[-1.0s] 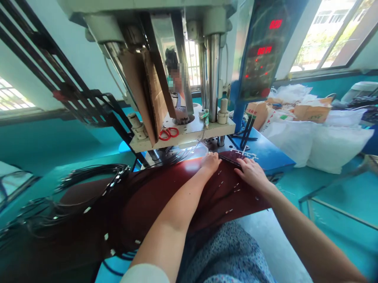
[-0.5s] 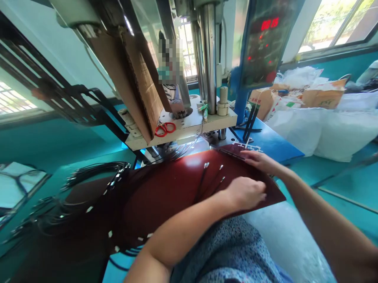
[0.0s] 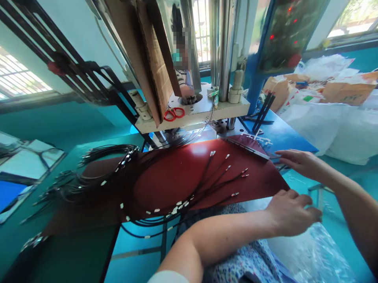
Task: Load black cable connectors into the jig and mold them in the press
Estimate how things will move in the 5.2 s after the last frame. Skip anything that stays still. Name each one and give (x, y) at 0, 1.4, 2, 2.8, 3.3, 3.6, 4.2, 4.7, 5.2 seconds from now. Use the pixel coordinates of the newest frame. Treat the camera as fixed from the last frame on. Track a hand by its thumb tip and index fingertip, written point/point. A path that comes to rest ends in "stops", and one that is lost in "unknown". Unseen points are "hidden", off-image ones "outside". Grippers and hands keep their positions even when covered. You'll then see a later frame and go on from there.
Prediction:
black cable bundle with white tags: (174, 211) (192, 210) (194, 219) (202, 217) (188, 223) (187, 230) (187, 229) (195, 219) (198, 217)
dark metal jig bar: (249, 149) (249, 149) (249, 149) (249, 149) (236, 148) (220, 161) (217, 160) (225, 158) (217, 159)
left hand: (323, 219)/(317, 212) (194, 190)/(200, 194) (207, 205)/(211, 209) (237, 180)/(237, 197) (221, 174)/(217, 177) (227, 178)/(222, 182) (226, 181)/(227, 190) (224, 175)/(218, 176) (226, 176)/(222, 180)
right hand: (280, 159)/(275, 155) (209, 177)/(206, 177) (219, 172)/(220, 153) (212, 174)/(199, 166) (252, 165)/(250, 162) (231, 168)/(223, 168) (227, 173)/(223, 165) (234, 172)/(229, 164) (227, 175)/(223, 165)

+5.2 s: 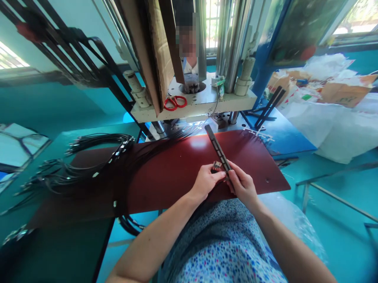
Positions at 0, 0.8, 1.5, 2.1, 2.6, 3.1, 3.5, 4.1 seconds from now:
black cable bundle with white tags: (198, 212) (195, 212) (189, 215) (185, 216) (185, 220) (182, 220) (183, 221) (182, 223)
dark metal jig bar: (220, 155) (219, 158) (217, 159) (220, 158) (214, 162) (216, 159) (216, 161) (215, 162)
left hand: (229, 172)/(224, 176) (226, 170)/(220, 171) (220, 167)/(217, 168) (206, 154)/(210, 160) (212, 161)/(209, 164) (195, 149)/(198, 154) (208, 157)/(204, 160) (207, 158)/(202, 162)

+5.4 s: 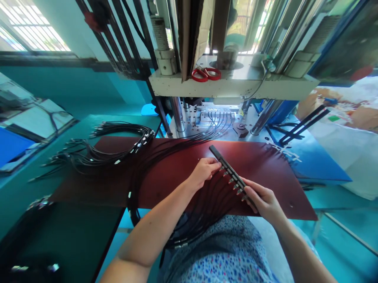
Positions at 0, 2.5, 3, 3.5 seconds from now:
black cable bundle with white tags: (190, 232) (213, 182) stops
black cable bundle with white tags: (152, 155) (166, 150) (169, 151) (165, 156)
left hand: (225, 163)/(218, 168) (207, 143)/(205, 133) (207, 142)/(205, 132) (209, 141)/(210, 135)

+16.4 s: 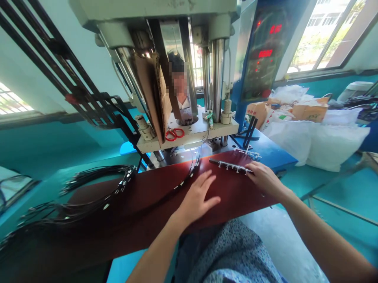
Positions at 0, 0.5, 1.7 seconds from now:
left hand: (217, 199)/(214, 179) (227, 176)/(217, 160) outside
right hand: (248, 174)/(245, 175) (243, 167)/(243, 169) unknown

